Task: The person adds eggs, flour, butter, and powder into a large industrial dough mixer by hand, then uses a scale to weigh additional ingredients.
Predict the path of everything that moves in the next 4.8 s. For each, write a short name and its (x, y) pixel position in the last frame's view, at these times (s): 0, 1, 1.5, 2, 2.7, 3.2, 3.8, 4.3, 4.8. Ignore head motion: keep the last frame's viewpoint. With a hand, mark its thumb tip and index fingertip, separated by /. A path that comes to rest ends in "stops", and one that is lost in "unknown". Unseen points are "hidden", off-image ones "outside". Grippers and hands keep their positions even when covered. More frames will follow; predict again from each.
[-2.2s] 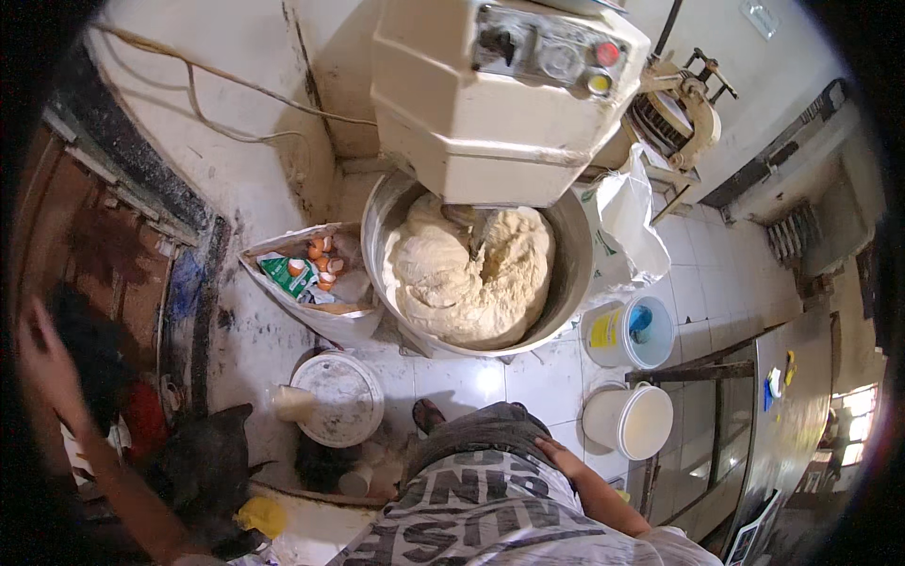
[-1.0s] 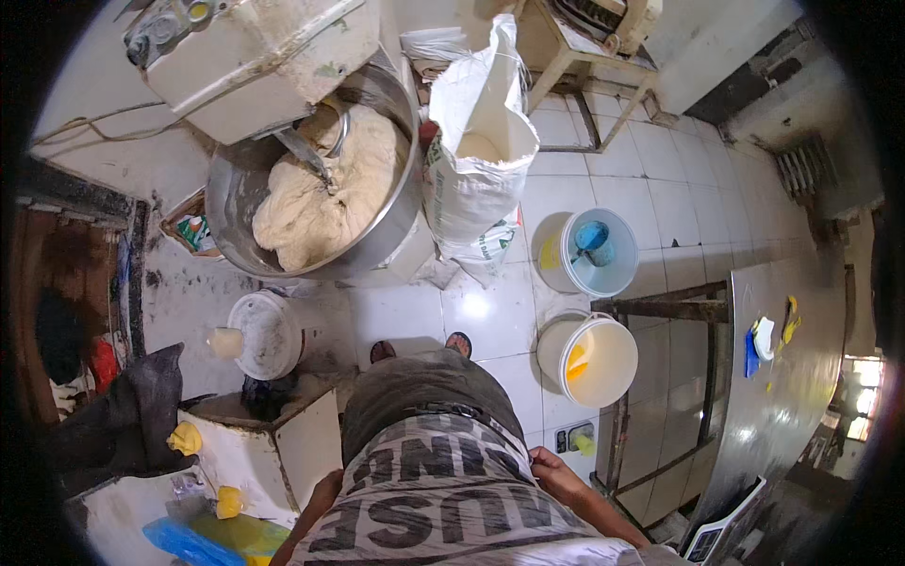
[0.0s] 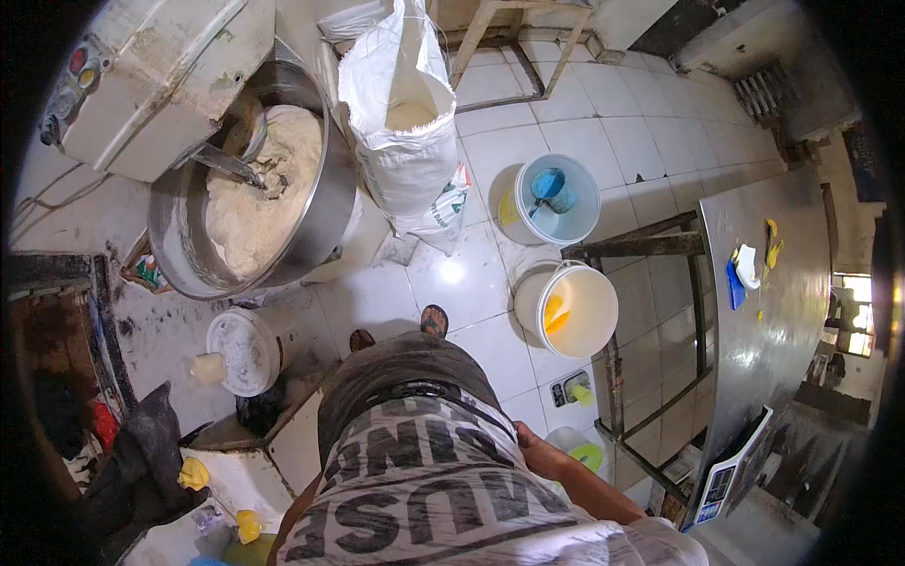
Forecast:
right hand: (504, 447)/(501, 434) (523, 471)/(505, 467) (509, 450)/(499, 445) (496, 425)/(481, 413) (487, 399)/(476, 394) (513, 396)/(499, 396) (480, 381)/(472, 368) (460, 345)/(453, 339) (491, 355)/(494, 368)

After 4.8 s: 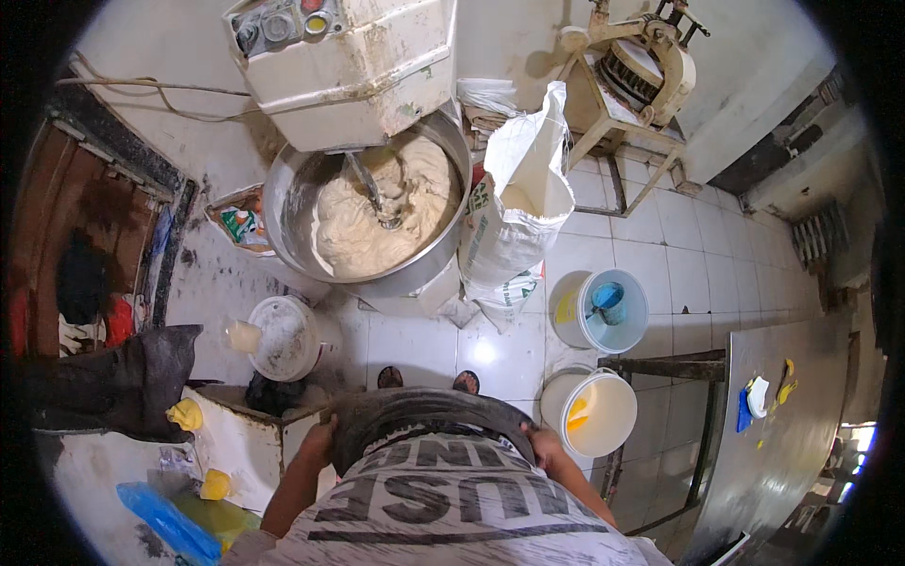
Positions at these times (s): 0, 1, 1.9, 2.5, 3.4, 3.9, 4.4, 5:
white woven flour sack: (516, 209) (516, 209) (516, 209) (516, 209) (516, 209) (516, 209) (527, 191) (535, 168)
right hand: (521, 424)/(517, 437) (395, 405)/(394, 394) (368, 426)/(376, 423) (375, 434)/(385, 431) (425, 404)/(431, 395) (571, 167)/(585, 176) (571, 179)/(589, 190) (590, 209)/(596, 211)

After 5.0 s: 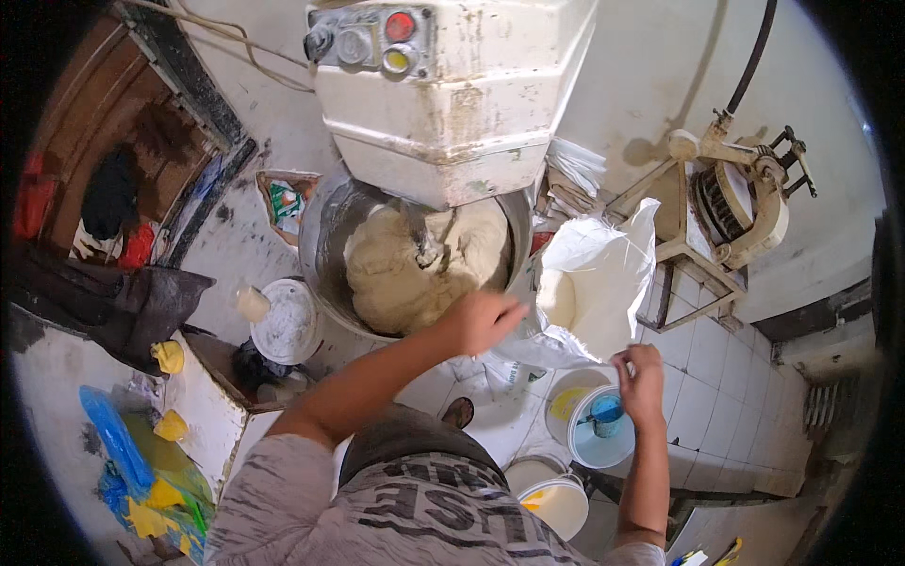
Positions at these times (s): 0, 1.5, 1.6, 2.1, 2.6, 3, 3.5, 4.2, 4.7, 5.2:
round white plastic lid: hidden outside outside outside (660, 54) (631, 310) (454, 312) (497, 328) (306, 250) (268, 232)
pile of yellow butter blocks: outside outside outside outside (675, 46) (649, 292) (423, 281) (366, 235) stops
left hand: (517, 316)/(499, 320) (511, 126)/(535, 90) (519, 119)/(541, 81) (511, 111)/(535, 75) (511, 115)/(536, 76) (405, 207)/(431, 186) (278, 244)/(287, 228) (279, 247)/(286, 235) (257, 245)/(292, 221) (210, 285)/(211, 250)
right hand: (621, 358)/(626, 362) outside outside outside/(591, 10) (711, 139)/(709, 122) (674, 386)/(682, 360) (480, 358)/(527, 347) (509, 406)/(572, 396) (419, 252)/(430, 195) (394, 260)/(354, 211)

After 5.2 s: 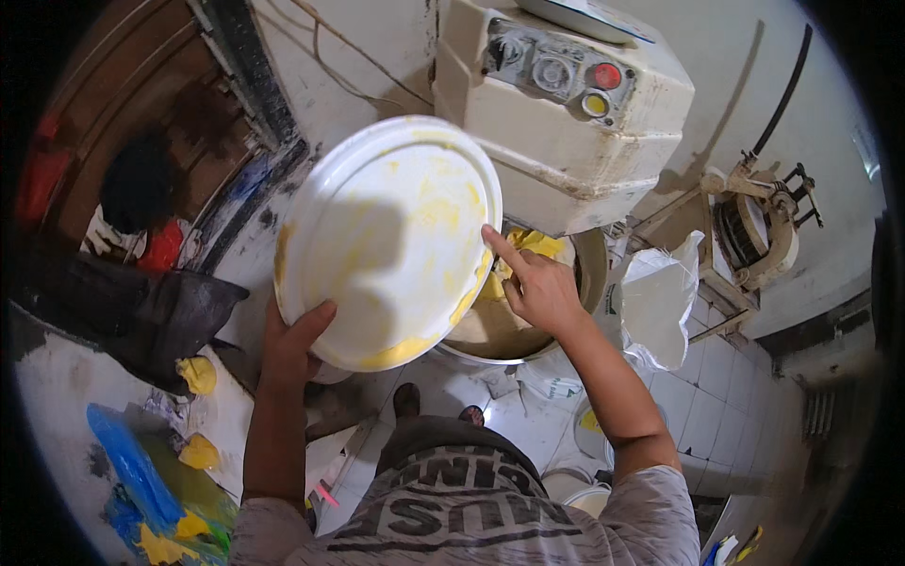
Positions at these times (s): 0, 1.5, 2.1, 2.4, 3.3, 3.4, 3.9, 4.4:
round white plastic lid: (387, 243) (346, 259) (396, 260) (380, 284) (367, 253) (356, 237) (281, 277) (268, 298)
left hand: (328, 303)/(316, 259) (299, 276)/(300, 264) (370, 318)/(348, 288) (353, 338)/(340, 313) (306, 264)/(317, 248) (320, 256)/(317, 237) (230, 304)/(247, 289) (220, 312)/(234, 304)
right hand: (514, 282)/(489, 231) (481, 254)/(509, 252) (438, 311)/(445, 274) (442, 300)/(451, 257) (500, 301)/(462, 269) (459, 329)/(426, 286) (510, 301)/(519, 299) (519, 246)/(480, 253)

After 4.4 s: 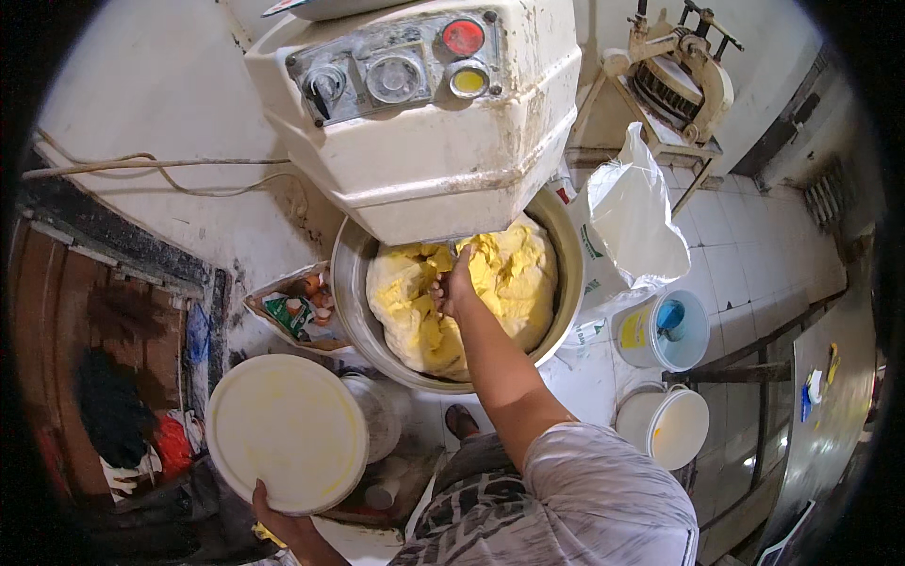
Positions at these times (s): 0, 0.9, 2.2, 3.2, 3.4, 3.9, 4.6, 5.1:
round white plastic lid: (286, 433) (295, 434) (75, 99) outside hidden hidden hidden (344, 19)
floral enamel bowl: hidden hidden outside (601, 252) (573, 266) (530, 280) (537, 286) (479, 313)
left hand: (257, 484)/(262, 465) (259, 487)/(266, 465) (44, 189)/(59, 152) (237, 11)/(230, 3) (225, 268)/(212, 228) (308, 423)/(304, 406) (332, 394)/(332, 377) (351, 324)/(327, 278)
right hand: (472, 244)/(441, 273) (489, 294)/(483, 269) outside (628, 297)/(633, 273) (594, 300)/(599, 278) (551, 307)/(566, 274) (571, 314)/(573, 292) (517, 321)/(493, 301)

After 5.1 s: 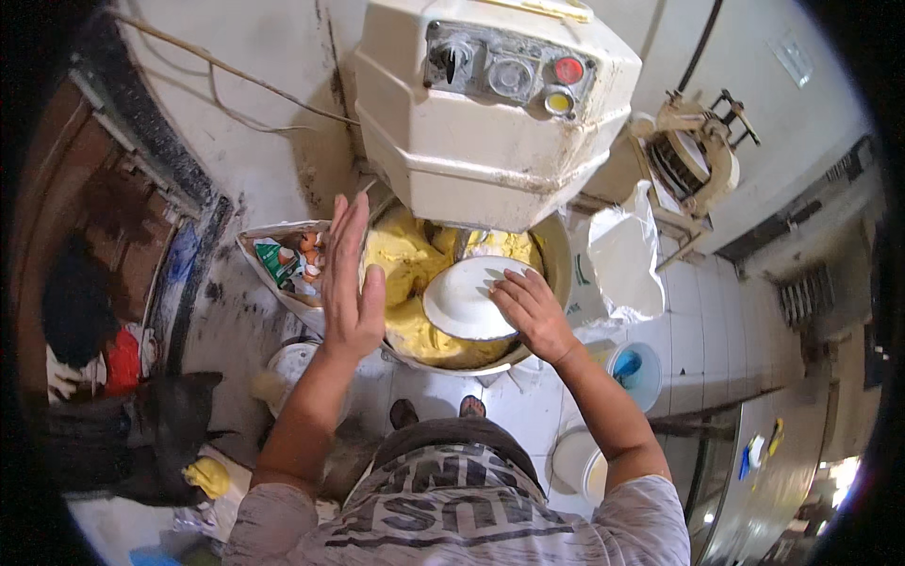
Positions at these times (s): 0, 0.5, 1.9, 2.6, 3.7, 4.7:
floral enamel bowl: (481, 297) (494, 282) (446, 391) (431, 471) outside outside
clear plastic bag with purple print: hidden hidden (205, 498) (186, 246) (674, 427) (694, 521)
left hand: (382, 266)/(372, 218) (473, 292)/(458, 252) (205, 504)/(196, 510) (131, 250)/(133, 237) (699, 393)/(690, 394) (737, 501)/(736, 488)
right hand: (512, 314)/(497, 290) (529, 298)/(508, 280) (459, 453)/(444, 428) (457, 530)/(464, 513) outside outside

